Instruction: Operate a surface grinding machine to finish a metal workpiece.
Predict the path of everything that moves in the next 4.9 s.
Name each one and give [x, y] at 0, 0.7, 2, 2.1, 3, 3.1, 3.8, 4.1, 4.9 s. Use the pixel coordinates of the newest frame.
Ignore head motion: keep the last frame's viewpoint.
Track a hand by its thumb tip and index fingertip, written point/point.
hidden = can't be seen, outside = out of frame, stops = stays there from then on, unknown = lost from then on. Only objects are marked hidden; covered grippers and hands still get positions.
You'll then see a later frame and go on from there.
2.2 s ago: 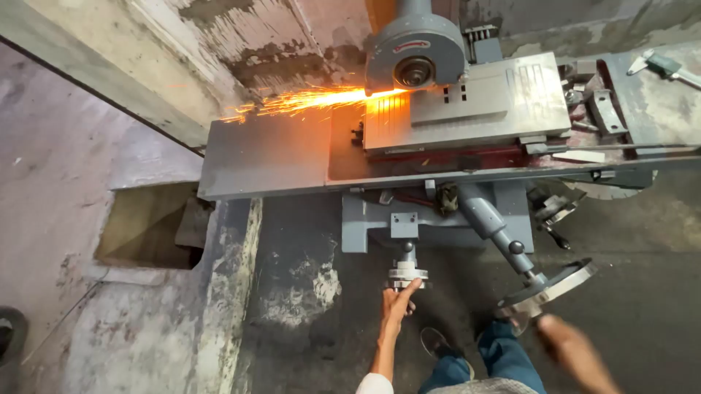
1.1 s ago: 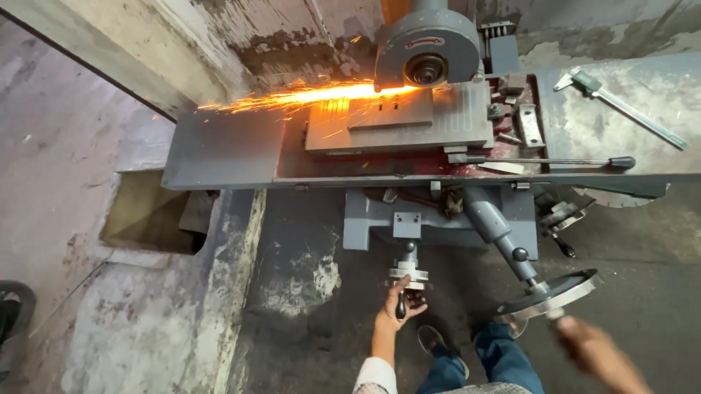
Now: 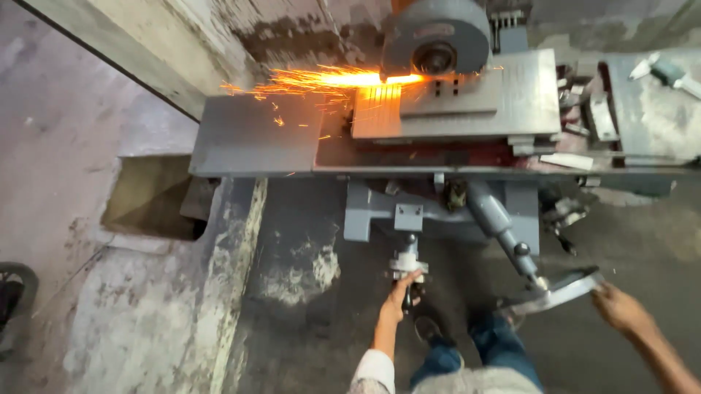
left hand: [419, 273]/[421, 275] [428, 285]/[404, 282] [439, 288]/[429, 277] [439, 287]/[431, 277] [436, 290]/[434, 282] [435, 291]/[434, 281] [435, 287]/[422, 275] [431, 286]/[422, 276] [423, 281]/[395, 271]
right hand: [597, 291]/[594, 296] [579, 299]/[570, 313] [513, 328]/[513, 345] [512, 327]/[510, 345] [574, 291]/[569, 298] [527, 325]/[524, 334] [515, 324]/[513, 330] [604, 283]/[604, 294] [509, 323]/[507, 336]

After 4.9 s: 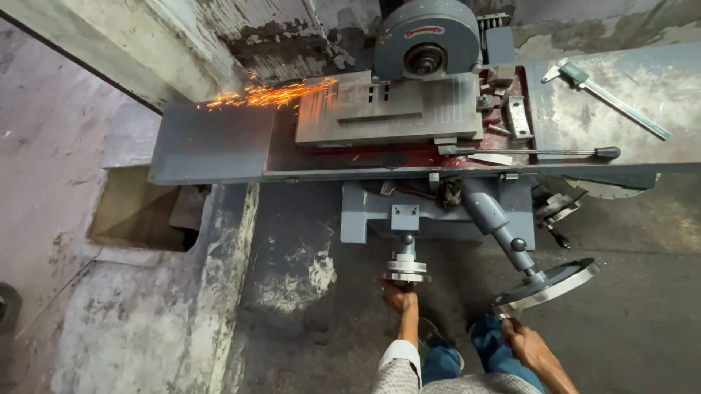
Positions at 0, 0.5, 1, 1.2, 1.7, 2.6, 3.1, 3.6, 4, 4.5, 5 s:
large chrome-rimmed handwheel: [545, 286] [542, 285] [542, 285] [539, 289] [540, 288] [548, 290] [553, 293] [548, 295] [552, 299] [549, 291] [552, 290]
left hand: [419, 282]/[391, 273] [365, 277]/[376, 276] [378, 264]/[396, 276] [377, 267]/[395, 275] [391, 263]/[406, 260] [376, 259]/[374, 269] [383, 268]/[390, 278] [375, 273]/[384, 284] [380, 274]/[407, 288] [398, 275]/[399, 287] [402, 277]/[402, 288]
right hand: [505, 319]/[504, 332] [555, 290]/[564, 295] [580, 283]/[582, 280] [500, 329]/[498, 335] [580, 301]/[577, 322] [525, 303]/[525, 297] [508, 330]/[509, 346] [539, 299]/[545, 304] [604, 294]/[601, 300] [609, 290]/[593, 305] [513, 312]/[515, 326]

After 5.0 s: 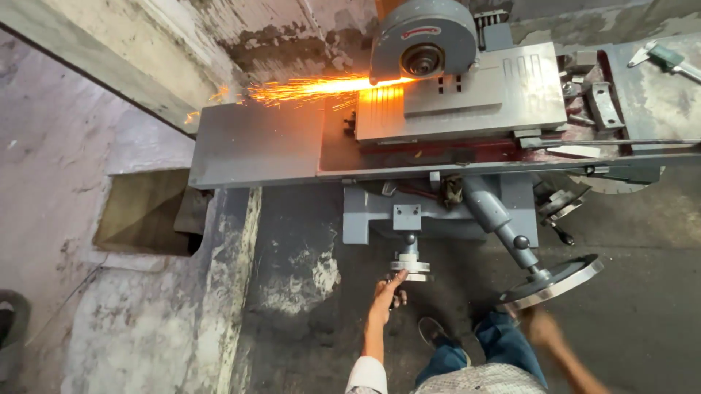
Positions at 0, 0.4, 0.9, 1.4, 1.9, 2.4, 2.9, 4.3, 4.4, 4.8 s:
large chrome-rimmed handwheel: [551, 283] [551, 280] [551, 276] [548, 282] [552, 280] [549, 282] [564, 294] [552, 279] [551, 282] [547, 284]
left hand: [404, 274]/[404, 285] [407, 273]/[406, 285] [411, 271]/[411, 279] [422, 273]/[415, 283] [396, 311]/[380, 301] [409, 271]/[423, 274] [439, 278]/[430, 271] [443, 269]/[426, 265] [444, 273]/[430, 272] [434, 285]/[429, 282]
right hand: [514, 306]/[515, 320] [522, 319]/[520, 333] [551, 309]/[547, 324] [605, 277]/[608, 291] [597, 289]/[594, 299] [571, 303]/[560, 319] [530, 328]/[525, 338] [587, 293]/[580, 304] [606, 272]/[610, 281] [565, 309]/[559, 319]

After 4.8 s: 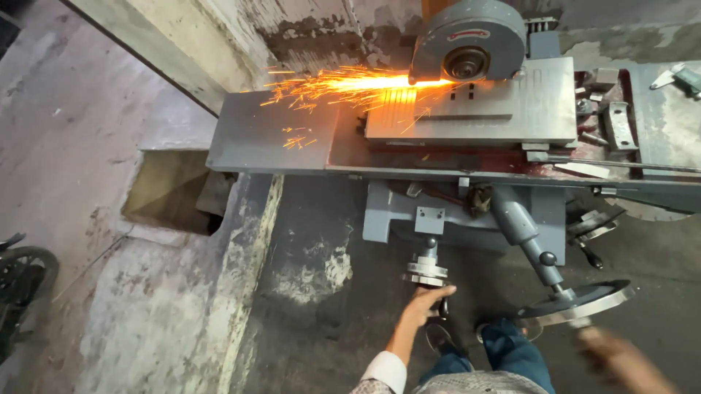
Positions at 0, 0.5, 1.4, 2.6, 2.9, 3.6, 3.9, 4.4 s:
left hand: [452, 288]/[448, 285] [443, 291]/[443, 284] [450, 291]/[446, 284] [444, 289]/[426, 272] [446, 290]/[431, 276] [427, 279]/[406, 278] [429, 294]/[407, 291] [408, 266]/[421, 283]
right hand: [590, 333]/[582, 342] [567, 330]/[557, 349] [622, 318]/[620, 330] [602, 312]/[605, 316] [602, 329]/[591, 339] [642, 307]/[629, 325] [538, 339]/[531, 348] [590, 348]/[577, 359]

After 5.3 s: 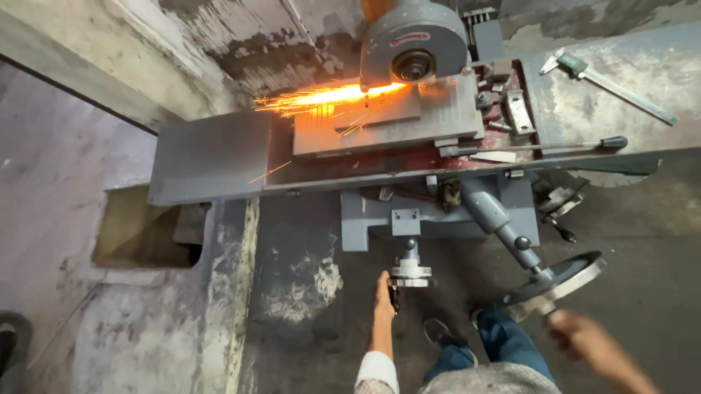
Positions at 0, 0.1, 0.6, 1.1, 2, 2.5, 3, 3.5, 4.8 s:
large chrome-rimmed handwheel: [554, 286] [559, 290] [562, 284] [560, 289] [566, 276] [570, 285] [569, 285] [583, 297] [570, 285]
small silver handwheel with black handle: [411, 276] [414, 280] [416, 273] [417, 275] [420, 271] [421, 275] [420, 274] [429, 280] [421, 274]
left hand: [384, 269]/[393, 278] [387, 272]/[394, 278] [401, 276]/[405, 271] [402, 276]/[403, 272] [384, 269]/[384, 278] [396, 271]/[415, 282] [414, 276]/[411, 287] [406, 275]/[428, 289] [420, 272]/[433, 282]
right hand: [564, 317]/[551, 324] [608, 292]/[611, 306] [589, 303]/[582, 316] [563, 315]/[553, 330] [620, 280]/[617, 287] [626, 290]/[629, 305] [603, 302]/[600, 317] [585, 328]/[584, 338] [616, 286]/[619, 280]

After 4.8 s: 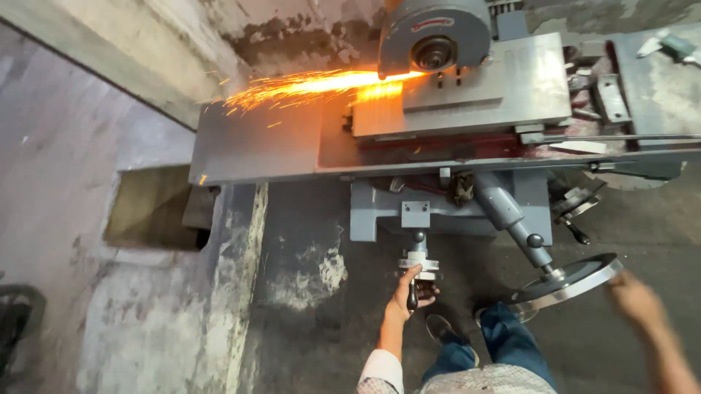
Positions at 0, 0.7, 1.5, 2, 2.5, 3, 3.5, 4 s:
left hand: [418, 267]/[430, 278] [424, 267]/[430, 271] [438, 265]/[431, 259] [438, 267]/[433, 262] [445, 270]/[434, 277] [432, 278]/[424, 269] [438, 280]/[427, 270] [441, 276]/[424, 270]
right hand: [610, 284]/[613, 279] [593, 303]/[595, 322] [536, 304]/[540, 307] [551, 315]/[554, 300] [617, 278]/[603, 294] [594, 273]/[594, 272] [565, 291]/[570, 285] [517, 316]/[515, 324]

